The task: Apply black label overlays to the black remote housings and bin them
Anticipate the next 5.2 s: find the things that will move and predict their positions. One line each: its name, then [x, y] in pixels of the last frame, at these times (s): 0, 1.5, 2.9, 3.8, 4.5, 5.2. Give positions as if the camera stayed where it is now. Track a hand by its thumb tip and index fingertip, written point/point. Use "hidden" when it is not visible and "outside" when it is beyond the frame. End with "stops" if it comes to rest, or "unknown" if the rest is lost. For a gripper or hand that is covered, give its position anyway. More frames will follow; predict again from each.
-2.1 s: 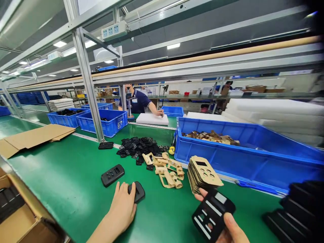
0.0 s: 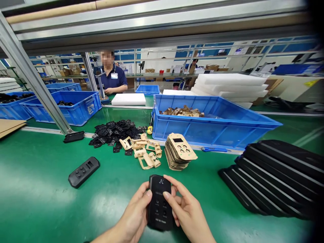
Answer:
black remote housing: [159, 202] [154, 195] hidden hidden hidden hidden
black label overlay: [161, 202] [156, 191] hidden hidden hidden hidden
black remote housing: [84, 172] [84, 172] [84, 172] [84, 172] [89, 168] [154, 195]
black label overlay: hidden hidden [170, 175] [184, 180] [197, 184] [196, 197]
left hand: [155, 190]/[158, 183] [157, 197]/[148, 175] [149, 188]/[152, 173] [153, 197]/[150, 197] [87, 175]/[81, 153] [155, 192]/[154, 180]
right hand: [164, 190]/[163, 177] [159, 202]/[167, 170] [188, 171]/[176, 162] unknown

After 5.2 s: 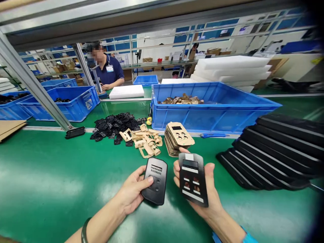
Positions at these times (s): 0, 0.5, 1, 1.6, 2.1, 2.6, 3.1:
black label overlay: [193, 178] [164, 179] [159, 183] [158, 184] [157, 186] [158, 181] [157, 182]
left hand: [155, 177]/[155, 167] [151, 175]/[155, 170] [150, 175]/[154, 171] [155, 180]/[156, 173] [161, 187]/[157, 170] [175, 205]/[163, 168] [161, 182]/[158, 172]
right hand: [209, 160]/[182, 152] [170, 167]/[168, 157] [164, 174]/[161, 163] [162, 176]/[162, 161] [161, 176]/[159, 167] [163, 172]/[162, 164] [161, 177]/[162, 161]

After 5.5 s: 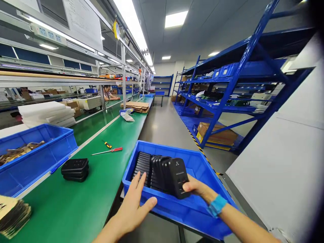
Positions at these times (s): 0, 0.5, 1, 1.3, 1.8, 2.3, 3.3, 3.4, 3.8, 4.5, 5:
stack of black remote housings: [167, 175] [156, 174] [158, 177] [162, 177] [193, 194] [185, 195] stops
labelled black remote housing: hidden hidden [153, 178] [156, 178] [135, 172] [134, 175] [131, 178] [134, 177] [142, 169] [149, 171] [149, 171]
left hand: [154, 199]/[145, 175] [157, 166]/[147, 160] [148, 165]/[151, 165] [153, 164]/[152, 165] [134, 161]/[134, 160] [134, 164]/[134, 163] [131, 167]/[132, 166] [134, 166]/[135, 166] [145, 161]/[145, 163] [152, 172]/[152, 166] [153, 172]/[152, 167]
right hand: [183, 188]/[163, 172] [161, 189]/[163, 156] [167, 167]/[159, 160] [167, 172]/[156, 162] [197, 195]/[179, 173] [184, 203]/[172, 176] [186, 181]/[186, 185] [184, 181]/[186, 185] [186, 183]/[188, 186] [186, 196]/[191, 188] [189, 196]/[194, 186]

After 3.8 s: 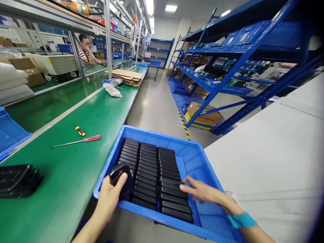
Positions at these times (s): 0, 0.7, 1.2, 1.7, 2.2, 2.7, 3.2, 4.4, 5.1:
labelled black remote housing: [122, 180] [133, 180] [133, 179] [133, 181] [134, 180] [133, 179] [134, 179] [48, 204] outside
labelled black remote housing: hidden [172, 181] [172, 181] [172, 182] [171, 182] [169, 180] [177, 169] [79, 165] outside
short stack of black remote housings: [19, 181] [19, 181] [19, 181] [19, 181] [19, 181] [19, 181] [19, 181] [19, 181] [26, 183]
left hand: [126, 170]/[128, 167] [137, 182]/[137, 171] [138, 182]/[137, 172] [137, 182]/[137, 172] [137, 182]/[137, 173] [137, 182]/[137, 172] [137, 182]/[137, 172] [22, 195]/[42, 173] outside
right hand: [178, 186]/[178, 184] [178, 207]/[181, 185] [181, 205]/[184, 183] [171, 180]/[174, 185] [173, 182]/[178, 186] [173, 182]/[177, 182] [181, 166]/[176, 175] [77, 170]/[77, 163] outside

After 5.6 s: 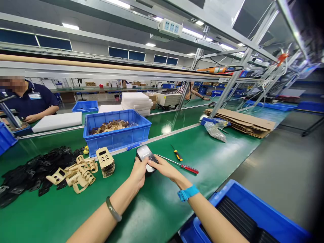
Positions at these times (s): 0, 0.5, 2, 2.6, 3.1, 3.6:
labelled black remote housing: [146, 160] [154, 163] hidden hidden hidden hidden
labelled black remote housing: [147, 157] [154, 160] hidden hidden hidden hidden
left hand: [148, 155]/[146, 152] [155, 166]/[144, 151] [134, 174]/[133, 169] [127, 226]/[135, 213] outside/[62, 214] [70, 188]/[78, 174]
right hand: [147, 160]/[145, 156] [156, 171]/[158, 152] unknown

